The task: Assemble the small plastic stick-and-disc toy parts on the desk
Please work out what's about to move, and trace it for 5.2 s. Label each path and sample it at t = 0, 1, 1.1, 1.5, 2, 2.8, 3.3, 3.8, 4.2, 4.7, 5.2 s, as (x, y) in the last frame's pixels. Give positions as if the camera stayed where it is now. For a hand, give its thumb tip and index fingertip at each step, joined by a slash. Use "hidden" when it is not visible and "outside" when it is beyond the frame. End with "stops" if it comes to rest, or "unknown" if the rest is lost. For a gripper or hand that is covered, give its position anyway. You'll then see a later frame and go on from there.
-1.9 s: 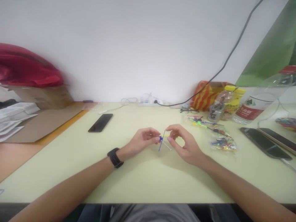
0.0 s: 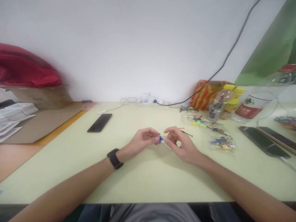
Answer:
right hand: (167, 140)/(165, 135) (169, 138)/(171, 142) (168, 137)/(170, 137) (165, 142)/(166, 138) (167, 140)/(166, 129) (167, 140)/(165, 131) (169, 137)/(168, 139) (166, 140)/(165, 134) (167, 138)/(166, 133) (166, 142)/(166, 140) (169, 141)/(167, 137)

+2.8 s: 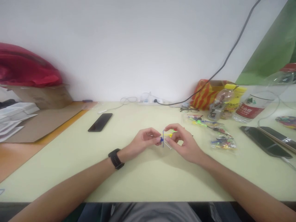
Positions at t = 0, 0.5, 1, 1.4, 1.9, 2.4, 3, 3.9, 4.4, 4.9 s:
right hand: (167, 140)/(166, 131) (170, 137)/(168, 138) (167, 140)/(165, 133) (168, 138)/(166, 133) (166, 142)/(167, 139) (169, 140)/(167, 137) (167, 142)/(166, 137) (165, 140)/(166, 135) (167, 141)/(171, 121) (166, 140)/(167, 135)

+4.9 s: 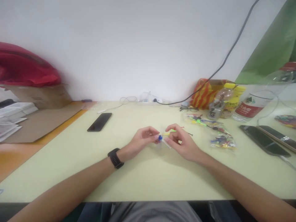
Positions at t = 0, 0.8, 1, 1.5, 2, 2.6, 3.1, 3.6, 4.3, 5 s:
blue plastic disc: (160, 138) (162, 139) (163, 139) (178, 120) (179, 128) stops
blue plastic stick: (161, 139) (163, 141) (164, 142) (178, 120) (179, 128) stops
white plastic disc: hidden hidden hidden (153, 135) (153, 137) (152, 136) (152, 132) (155, 134) (160, 142) (160, 141)
white plastic stick: (166, 144) (166, 144) (166, 144) (166, 144) (166, 144) (160, 138) (160, 145) (163, 140) (165, 142) (165, 143)
left hand: (160, 137)/(160, 136) (162, 140)/(160, 136) (163, 143)/(161, 138) (155, 138)/(156, 134) (154, 139)/(155, 138) (155, 138)/(153, 137) (155, 135)/(155, 132) (159, 138)/(158, 135) (164, 146)/(166, 144) (164, 147)/(167, 143)
right hand: (166, 139)/(167, 134) (163, 142)/(167, 134) (162, 142)/(165, 134) (180, 122)/(178, 120) (179, 129)/(178, 128) (165, 148)/(163, 148) (166, 148)/(156, 146) (169, 143)/(160, 135) (165, 145)/(156, 142) (166, 147)/(159, 136)

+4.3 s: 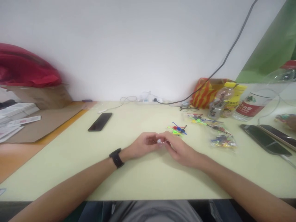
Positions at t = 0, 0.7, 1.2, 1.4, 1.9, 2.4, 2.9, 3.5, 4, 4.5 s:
left hand: (163, 145)/(166, 144) (164, 146)/(166, 143) (163, 146)/(165, 144) (163, 148)/(164, 147) (162, 142)/(164, 143) (160, 139)/(160, 137) stops
right hand: (165, 145)/(156, 141) (166, 147)/(159, 135) (166, 146)/(159, 138) (166, 148)/(159, 140) (166, 142)/(161, 136) (167, 142)/(162, 130) (167, 138)/(165, 131) (165, 140)/(164, 134) (169, 134)/(168, 126) (165, 142)/(162, 131)

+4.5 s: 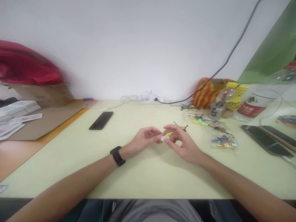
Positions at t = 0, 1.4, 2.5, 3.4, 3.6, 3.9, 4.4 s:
right hand: (167, 141)/(164, 130) (167, 140)/(165, 134) (165, 141)/(163, 132) (165, 138)/(165, 133) (165, 139)/(164, 134) (168, 136)/(170, 122) (169, 132)/(169, 125)

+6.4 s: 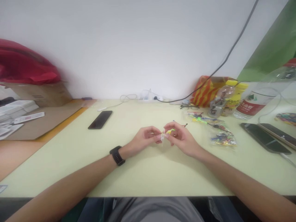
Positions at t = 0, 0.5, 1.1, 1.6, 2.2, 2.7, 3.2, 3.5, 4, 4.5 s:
right hand: (165, 135)/(165, 130) (172, 129)/(169, 132) (168, 135)/(167, 124) (170, 131)/(168, 125) (167, 135)/(165, 127) (170, 136)/(167, 121) (170, 139)/(168, 120) (170, 134)/(166, 126) (169, 136)/(164, 127) (167, 139)/(162, 130)

